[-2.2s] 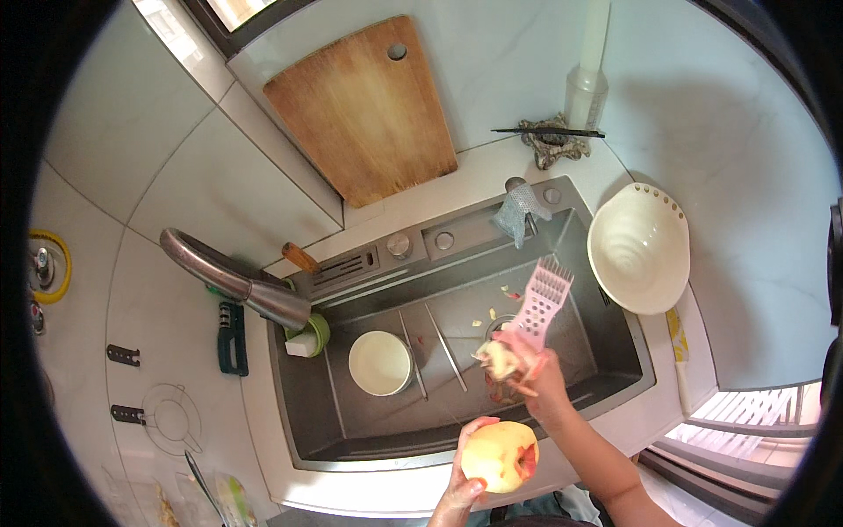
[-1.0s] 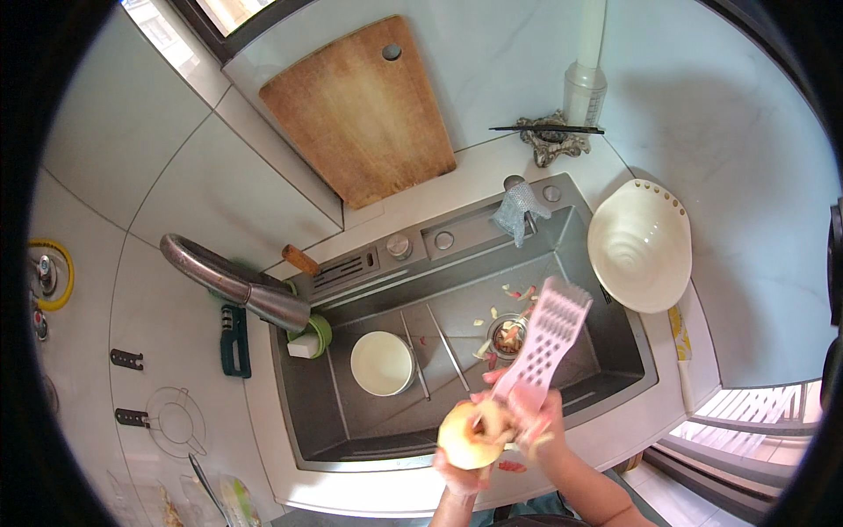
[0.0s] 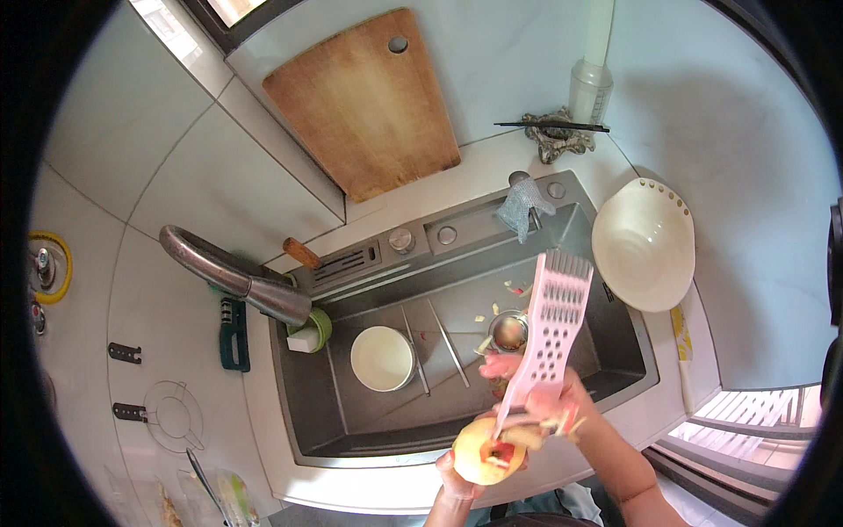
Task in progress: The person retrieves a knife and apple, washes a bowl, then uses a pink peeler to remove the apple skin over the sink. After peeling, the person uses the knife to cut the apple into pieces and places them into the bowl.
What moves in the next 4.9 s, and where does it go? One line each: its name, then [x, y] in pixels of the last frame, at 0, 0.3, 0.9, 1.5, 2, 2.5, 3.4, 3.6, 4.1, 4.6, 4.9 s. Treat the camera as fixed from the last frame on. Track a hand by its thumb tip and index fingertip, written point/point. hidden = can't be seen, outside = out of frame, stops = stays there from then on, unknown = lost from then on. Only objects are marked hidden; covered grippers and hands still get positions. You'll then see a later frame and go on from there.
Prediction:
peeled apple: [487, 451] [486, 450] [459, 443] [448, 437] [456, 425] [434, 422] [445, 418] [443, 420] [442, 417] [445, 432] [455, 421]
pink peeler: [548, 343] [507, 364] [542, 323] [549, 332] [559, 393] [515, 325] [526, 384] [533, 385] [572, 368] [600, 331] [526, 378]
left hand: [448, 455]/[497, 414] [462, 461]/[477, 407] [435, 475]/[442, 408] [404, 456]/[441, 405] [420, 447]/[452, 399] [398, 442]/[432, 399] [417, 443]/[443, 393] [417, 446]/[443, 394] [405, 440]/[436, 393] [404, 446]/[442, 400] [436, 443]/[447, 399]
right hand: [528, 405]/[496, 373] [502, 419]/[476, 394] [516, 367]/[496, 350] [544, 360]/[510, 343] [526, 426]/[507, 375] [529, 326]/[528, 315] [483, 413]/[469, 388] [492, 411]/[476, 389] [528, 385]/[525, 347] [535, 362]/[530, 330] [483, 427]/[468, 396]

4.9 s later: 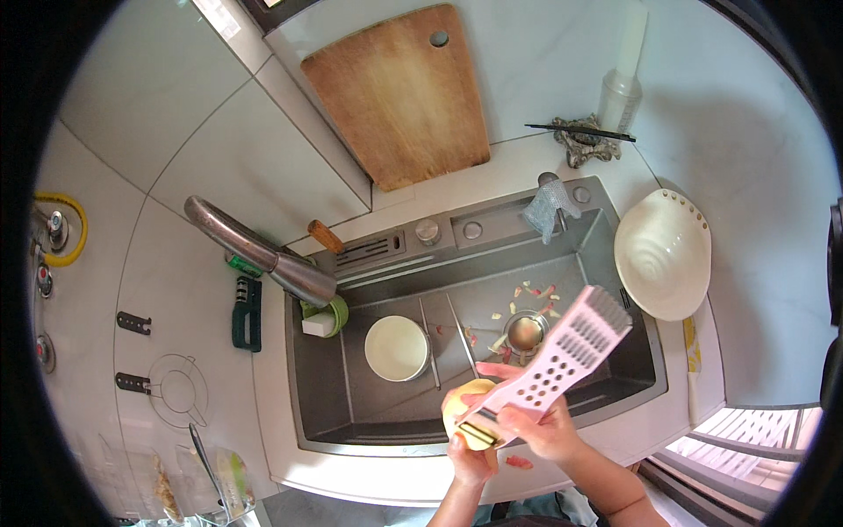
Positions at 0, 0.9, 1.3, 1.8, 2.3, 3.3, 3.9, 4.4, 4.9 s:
peeled apple: [470, 412] [464, 406] [539, 448] [579, 451] [580, 455] [580, 455] [580, 455] [582, 448] [581, 447]
pink peeler: [551, 369] [584, 311] [682, 366] [709, 346] [711, 354] stops
knife with yellow patterned blade: [693, 364] [693, 364] [693, 364] [693, 364] [694, 367] [624, 435] [596, 462] [593, 456] [584, 461]
left hand: [450, 433]/[462, 391] [439, 418]/[455, 383] [545, 468]/[526, 419] [578, 468]/[581, 431] [559, 432]/[557, 413] [578, 444]/[584, 424] [503, 419]/[504, 404] [582, 471]/[587, 462] [580, 471]/[590, 463]
right hand: [501, 418]/[488, 386] [576, 349]/[564, 342] [659, 408]/[661, 405] [706, 374]/[719, 369] [684, 408]/[704, 376] [640, 466]/[644, 449] [618, 486]/[625, 468] [622, 479]/[635, 469] [611, 471]/[624, 459]

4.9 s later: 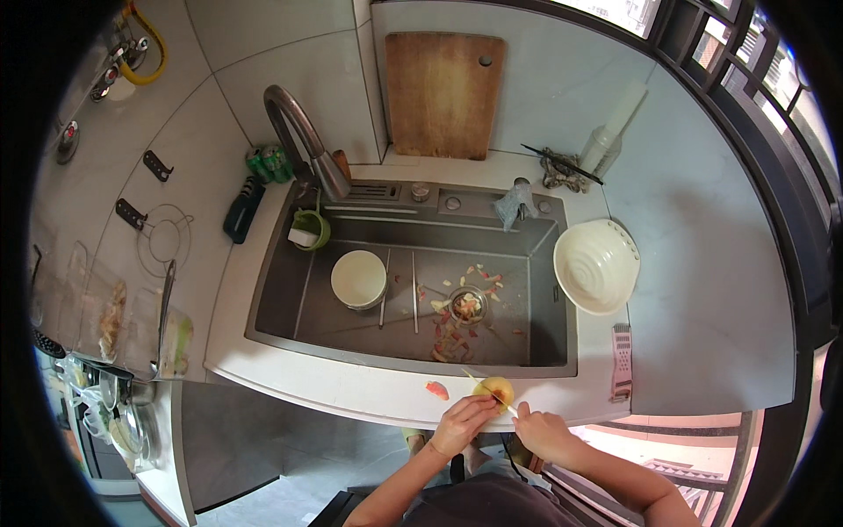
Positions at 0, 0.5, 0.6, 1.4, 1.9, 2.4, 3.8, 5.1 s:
peeled apple: [494, 394] [494, 393] [495, 394] [496, 392] [496, 391] [499, 390] [471, 403] [508, 408]
knife with yellow patterned blade: [495, 398] [494, 395] [495, 395] [493, 394] [493, 398] [495, 392] [604, 351] [521, 420]
left hand: [488, 419]/[499, 410] [489, 418]/[499, 409] [489, 419]/[499, 410] [498, 410]/[502, 392] [494, 411]/[500, 392] [495, 409]/[507, 386] [473, 421]/[479, 387] [499, 418]/[500, 408]
right hand: [516, 424]/[530, 418] [510, 424]/[522, 418] [508, 424]/[520, 418] [504, 424]/[512, 416] [501, 421]/[510, 414] [507, 415]/[512, 412] [580, 393]/[597, 383] [529, 453]/[539, 447]

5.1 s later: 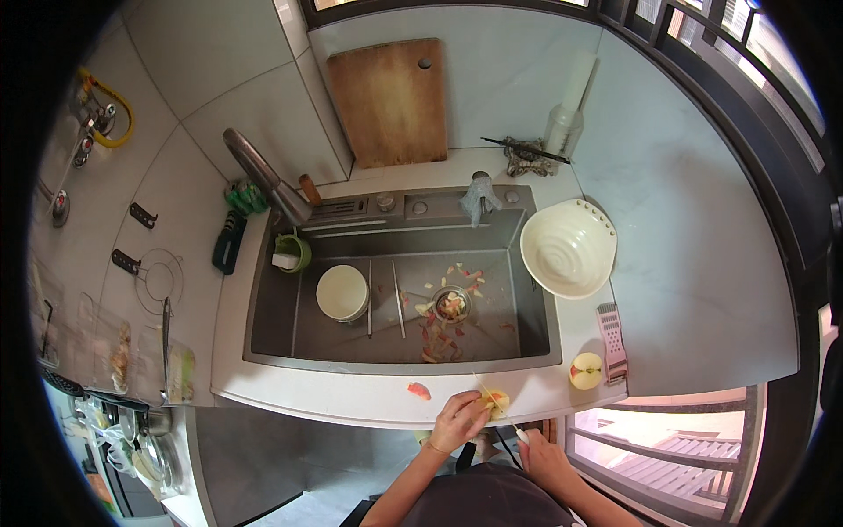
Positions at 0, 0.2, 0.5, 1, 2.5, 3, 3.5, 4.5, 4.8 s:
knife with yellow patterned blade: [502, 414] [507, 406] [521, 386] [503, 355] [497, 406] [495, 395] [501, 390] [498, 416] [501, 414]
left hand: [485, 413]/[483, 403] [488, 415]/[487, 405] [497, 419]/[496, 384] [490, 409]/[491, 395] [490, 416]/[495, 408] [484, 411]/[486, 404] [480, 409]/[482, 401] [479, 422]/[491, 407] [478, 420]/[492, 409]
right hand: [518, 446]/[529, 439] [521, 445]/[531, 439] [526, 424]/[532, 418] [516, 395]/[515, 393] [500, 441]/[516, 441] [497, 430]/[508, 428] [508, 427]/[515, 424] [510, 455]/[525, 451] [512, 452]/[527, 450]

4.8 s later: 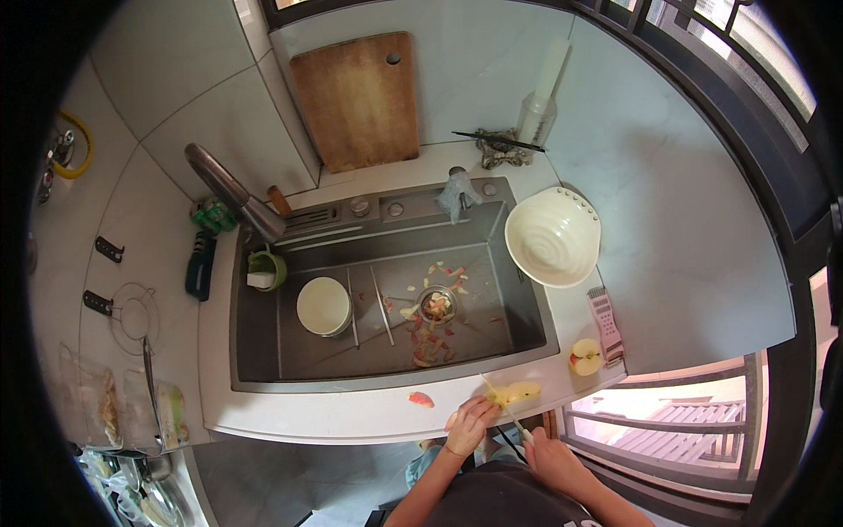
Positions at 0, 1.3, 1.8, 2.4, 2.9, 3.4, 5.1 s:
peeled apple: [493, 398] [484, 393] [484, 393] [452, 404] [414, 393] [347, 362] [382, 308]
knife with yellow patterned blade: [507, 411] [492, 396] [486, 392] [485, 396] [434, 410] [347, 380] [419, 330]
left hand: [483, 420]/[497, 407] [491, 333]/[486, 298] [472, 385]/[462, 368] [452, 411]/[446, 392] [425, 410]/[405, 385] [362, 384]/[344, 360] [385, 337]/[389, 288]
right hand: [525, 447]/[539, 442] [503, 419]/[512, 412] [501, 419]/[510, 413] [512, 420]/[513, 424] [479, 419]/[479, 396] [392, 399]/[389, 375] [446, 334]/[458, 337]

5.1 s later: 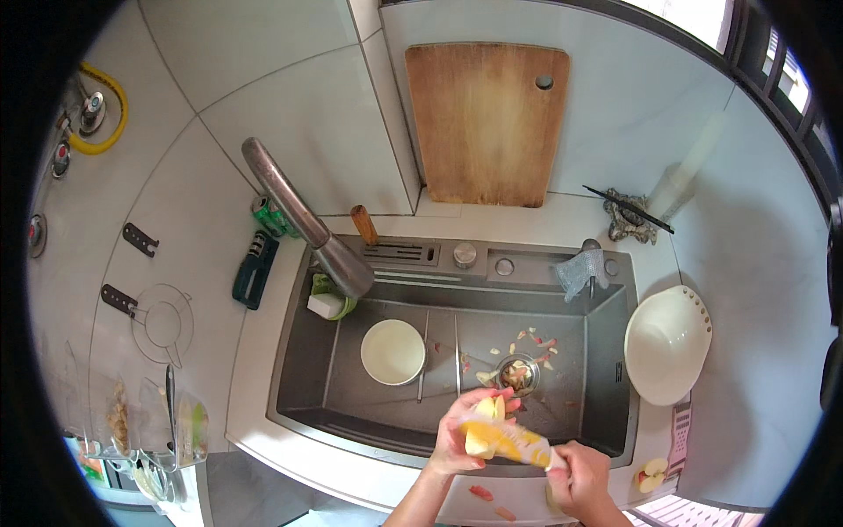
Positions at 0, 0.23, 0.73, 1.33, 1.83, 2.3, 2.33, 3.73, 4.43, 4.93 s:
peeled apple: [485, 424] [487, 431] [488, 432] [485, 437] [488, 456] [490, 454] [491, 451] [495, 431] stops
knife with yellow patterned blade: [514, 444] [496, 473] [489, 464] [526, 461] [526, 440] [521, 444] [521, 440] [516, 418] [505, 441] [508, 435]
left hand: [481, 462]/[492, 387] [490, 460]/[497, 395] [496, 477]/[502, 404] [497, 474]/[494, 398] [475, 496]/[503, 424] [482, 483]/[512, 427] [482, 480]/[511, 425] [489, 455]/[506, 414] [494, 462]/[498, 399] [497, 446]/[498, 402]
right hand: [545, 460]/[553, 458] [537, 492]/[549, 469] [532, 484]/[547, 474] [555, 476]/[563, 486] [570, 459]/[562, 483] [566, 456]/[563, 473] [566, 454]/[562, 473] [549, 444]/[539, 478] [538, 473]/[545, 461] [537, 470]/[554, 457]

